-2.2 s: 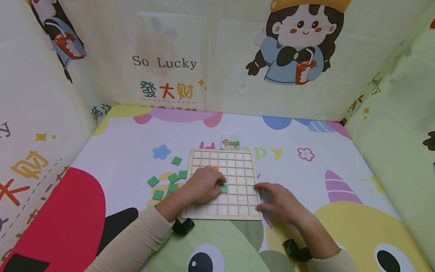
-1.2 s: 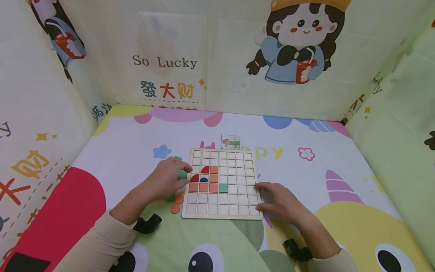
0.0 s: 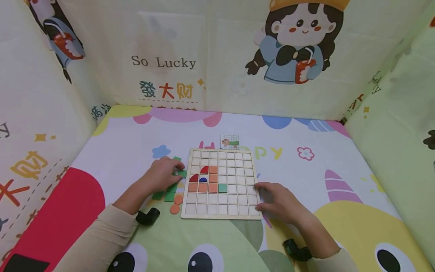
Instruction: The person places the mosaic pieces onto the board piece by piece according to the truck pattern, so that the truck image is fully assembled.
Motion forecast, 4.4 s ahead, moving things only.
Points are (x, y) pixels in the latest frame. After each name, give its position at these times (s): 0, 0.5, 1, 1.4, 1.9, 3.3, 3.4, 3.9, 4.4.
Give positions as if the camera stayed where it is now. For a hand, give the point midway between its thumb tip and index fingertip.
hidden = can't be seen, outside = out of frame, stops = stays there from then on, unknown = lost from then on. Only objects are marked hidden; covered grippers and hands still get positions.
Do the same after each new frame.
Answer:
green square tile: (182, 174) (182, 173) (188, 172) (199, 173) (213, 179) (232, 188) stops
left hand: (181, 175) (182, 174) (187, 173) (199, 176) (212, 182) (233, 190) stops

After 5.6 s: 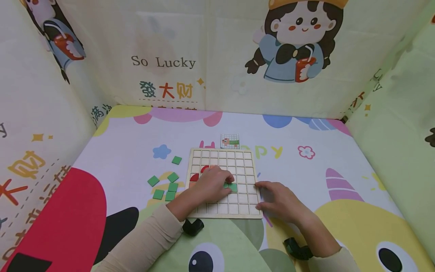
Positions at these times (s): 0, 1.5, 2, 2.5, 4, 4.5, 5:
green square tile: (177, 160) (177, 160) (177, 159) (176, 160) (186, 164) (199, 167) (212, 173)
left hand: (232, 188) (179, 156) (178, 158) (176, 160) (184, 165) (198, 168) (213, 175)

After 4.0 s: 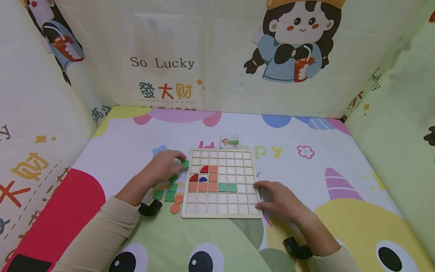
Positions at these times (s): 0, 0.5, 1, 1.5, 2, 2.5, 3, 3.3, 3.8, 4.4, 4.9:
green square tile: (185, 164) (198, 167) (212, 173) (227, 181) (234, 184) (236, 186) (238, 187) stops
left hand: (183, 165) (197, 168) (212, 175) (228, 183) (236, 187) (237, 188) (240, 189) stops
right hand: (256, 197) (257, 197) (256, 197) (256, 197) (256, 196) (256, 195) (255, 190) (254, 187) stops

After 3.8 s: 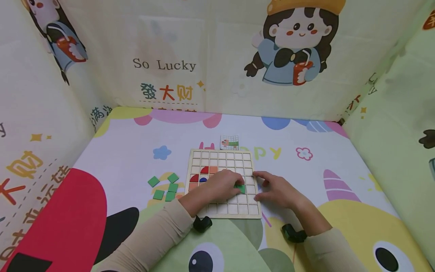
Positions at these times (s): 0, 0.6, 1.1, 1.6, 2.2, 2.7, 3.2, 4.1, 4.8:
left hand: (243, 190) (243, 191) (243, 191) (242, 190) (232, 185) (207, 182) (181, 177) (156, 177) (152, 181)

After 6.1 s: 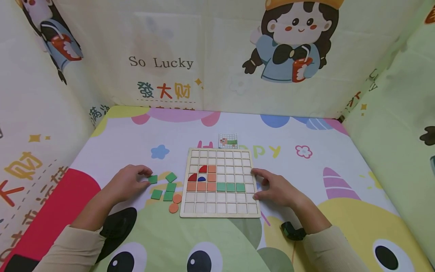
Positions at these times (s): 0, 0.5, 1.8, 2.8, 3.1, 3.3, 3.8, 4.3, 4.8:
green square tile: (153, 179) (153, 179) (202, 172) (239, 182) (245, 184) (247, 185) (249, 186) stops
left hand: (149, 181) (149, 182) (199, 174) (239, 183) (245, 185) (248, 186) stops

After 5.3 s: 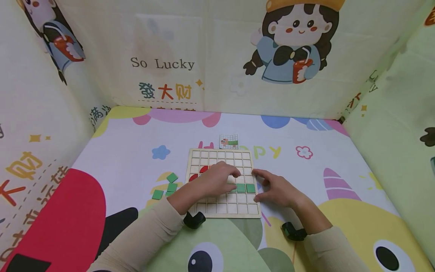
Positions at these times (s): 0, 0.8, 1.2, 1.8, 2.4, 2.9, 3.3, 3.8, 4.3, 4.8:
green square tile: (172, 178) (172, 178) (172, 178) (172, 178) (172, 177) (172, 176) (171, 175) (171, 176) (172, 173) (187, 168)
left hand: (238, 183) (200, 172) (183, 172) (172, 175) (171, 177) (169, 175) (167, 176) (167, 176) (168, 173) (182, 169)

